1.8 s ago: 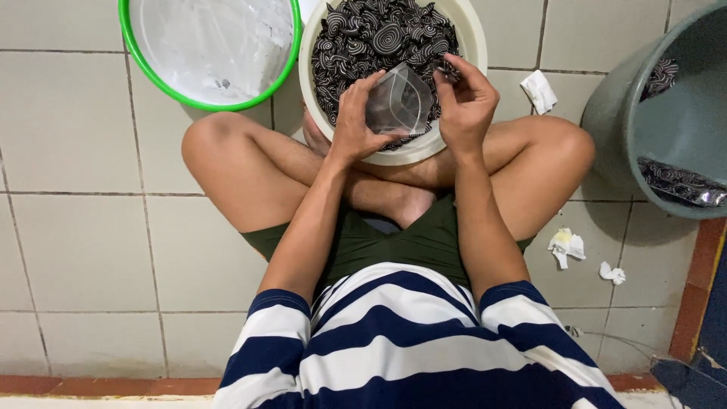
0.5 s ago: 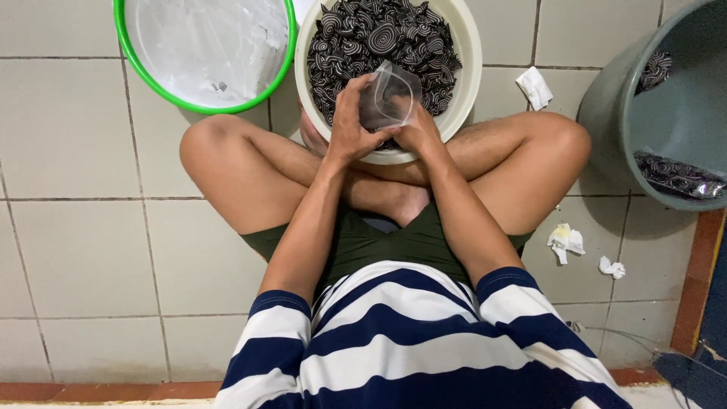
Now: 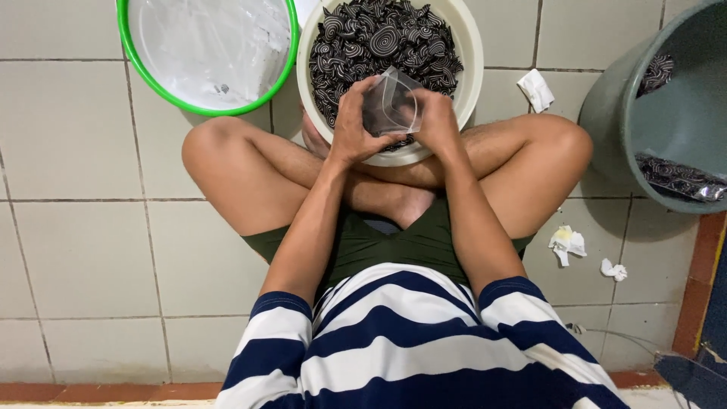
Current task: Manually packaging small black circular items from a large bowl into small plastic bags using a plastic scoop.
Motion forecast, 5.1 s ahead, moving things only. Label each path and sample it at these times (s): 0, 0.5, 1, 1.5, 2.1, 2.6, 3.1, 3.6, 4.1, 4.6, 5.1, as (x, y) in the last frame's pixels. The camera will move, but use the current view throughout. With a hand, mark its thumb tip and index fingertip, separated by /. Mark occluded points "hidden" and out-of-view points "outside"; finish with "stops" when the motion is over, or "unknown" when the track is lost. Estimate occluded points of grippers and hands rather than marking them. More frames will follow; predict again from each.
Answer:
right hand: (408, 115)/(408, 97) (422, 89)/(427, 84) (436, 85)/(427, 71) (405, 108)/(408, 76) (399, 128)/(391, 116) (407, 89)/(408, 81) (444, 86)/(431, 71) (384, 129)/(393, 103) (421, 84)/(422, 76) (458, 91)/(444, 74) (413, 125)/(397, 100)

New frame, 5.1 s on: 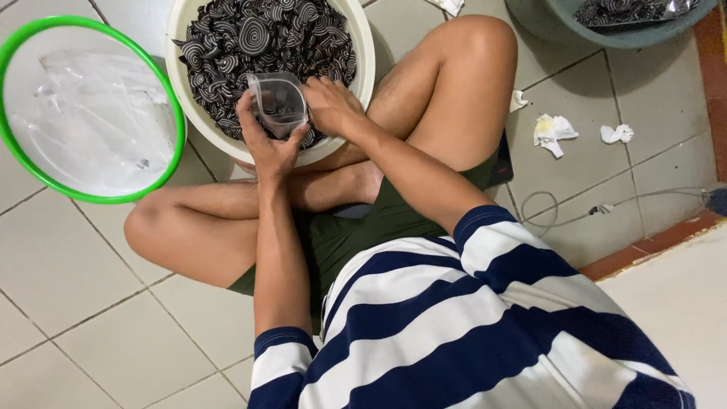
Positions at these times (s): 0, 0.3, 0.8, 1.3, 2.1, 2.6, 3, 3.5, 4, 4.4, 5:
right hand: (326, 107)/(299, 91) (311, 105)/(307, 113) (285, 80)/(275, 70) (308, 123)/(288, 90) (301, 118)/(296, 109) (312, 125)/(303, 113) (315, 116)/(301, 112) (278, 74)/(291, 66) (323, 120)/(297, 95) (311, 124)/(306, 122) (313, 122)/(309, 121)

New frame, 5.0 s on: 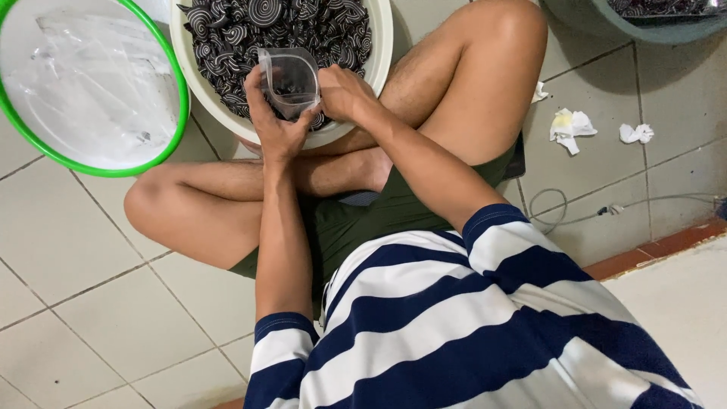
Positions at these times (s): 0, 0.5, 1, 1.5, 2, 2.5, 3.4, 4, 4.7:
clear plastic bag with plastic scoop: (290, 82) (285, 83) (285, 83) (285, 84) (276, 77) (277, 79) (280, 77) (278, 76) (208, 91)
large cream bowl of black spiral snacks: (282, 43) (282, 43) (282, 43) (282, 43) (282, 43) (282, 43) (282, 43) (282, 43) (272, 27)
left hand: (320, 103)/(267, 65) (319, 104)/(266, 66) (318, 103)/(267, 63) (318, 104)/(269, 65) (309, 97)/(264, 60) (311, 100)/(262, 62) (315, 98)/(257, 57) (315, 104)/(247, 59) (242, 80)/(205, 77)
right hand: (328, 100)/(324, 99) (314, 51)/(312, 48) (305, 60)/(304, 50) (326, 65)/(311, 67) (329, 81)/(322, 84) (332, 84)/(311, 62) (306, 86)/(315, 93) (276, 72)/(257, 54) outside

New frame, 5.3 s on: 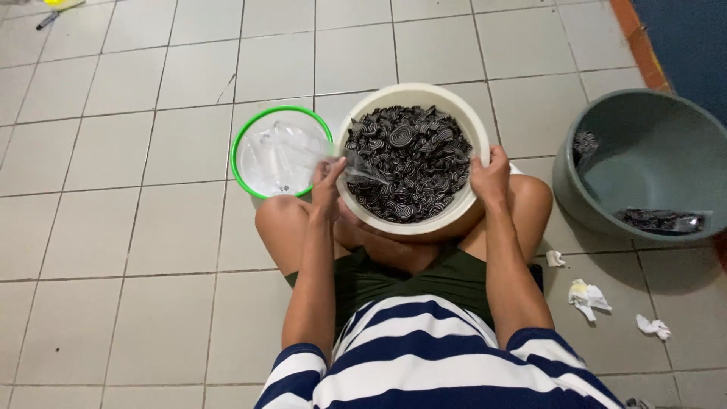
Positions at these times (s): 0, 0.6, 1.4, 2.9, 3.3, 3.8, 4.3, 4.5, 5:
clear plastic bag with plastic scoop: (324, 159) (335, 159) (332, 173) (322, 181) (335, 173) (389, 166) (397, 165) (398, 164) (406, 164)
large cream bowl of black spiral snacks: (412, 159) (459, 161) (430, 164) (412, 180) (409, 183) (408, 166) stops
left hand: (345, 158)/(338, 159) (342, 167)/(342, 151) (341, 174)/(334, 164) (343, 183)/(333, 174) (364, 187)/(338, 155) (403, 197)/(388, 154) (408, 196)/(391, 155) (408, 195)/(387, 154) (416, 195)/(394, 154)
right hand: (469, 160)/(476, 153) (544, 160)/(554, 149) (503, 162)/(510, 153) (483, 171)/(492, 160) (473, 165)/(495, 144) (435, 191)/(429, 176) (428, 178)/(423, 173) (431, 168)/(425, 167) (445, 152)/(442, 147)

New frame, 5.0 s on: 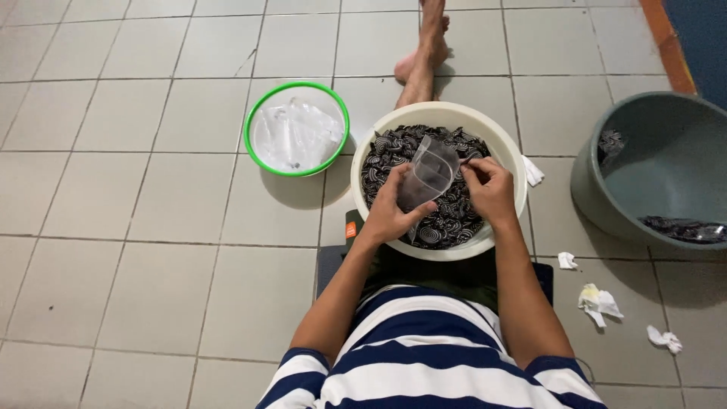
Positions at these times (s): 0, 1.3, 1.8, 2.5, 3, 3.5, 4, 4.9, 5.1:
left hand: (436, 208)/(416, 168) (424, 206)/(407, 168) (427, 210)/(411, 171) (426, 208)/(410, 168) (425, 207)/(410, 168) (428, 210)/(411, 171) (427, 211)/(411, 172) stops
right hand: (464, 170)/(461, 165) (446, 202)/(441, 191) (461, 157)/(457, 151) (456, 166)/(447, 155) (442, 214)/(440, 205) (467, 135)/(480, 123) (456, 160)/(457, 146) (456, 159)/(458, 155) (458, 135)/(464, 131)

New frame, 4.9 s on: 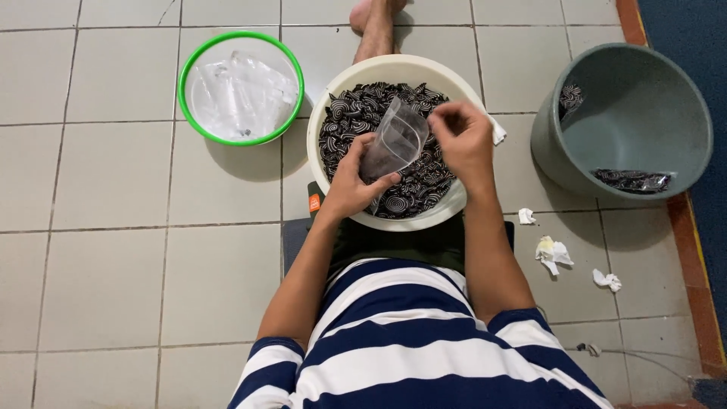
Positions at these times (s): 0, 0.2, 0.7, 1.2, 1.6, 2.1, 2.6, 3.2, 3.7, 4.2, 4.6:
right hand: (432, 121)/(434, 116) (438, 95)/(445, 90) (417, 161)/(415, 137) (419, 169)/(419, 165) (436, 107)/(439, 98) (415, 120)/(422, 103) (421, 133)/(415, 119) (415, 170)/(410, 167) (426, 124)/(434, 111) (413, 188)/(407, 164) (415, 174)/(411, 169)

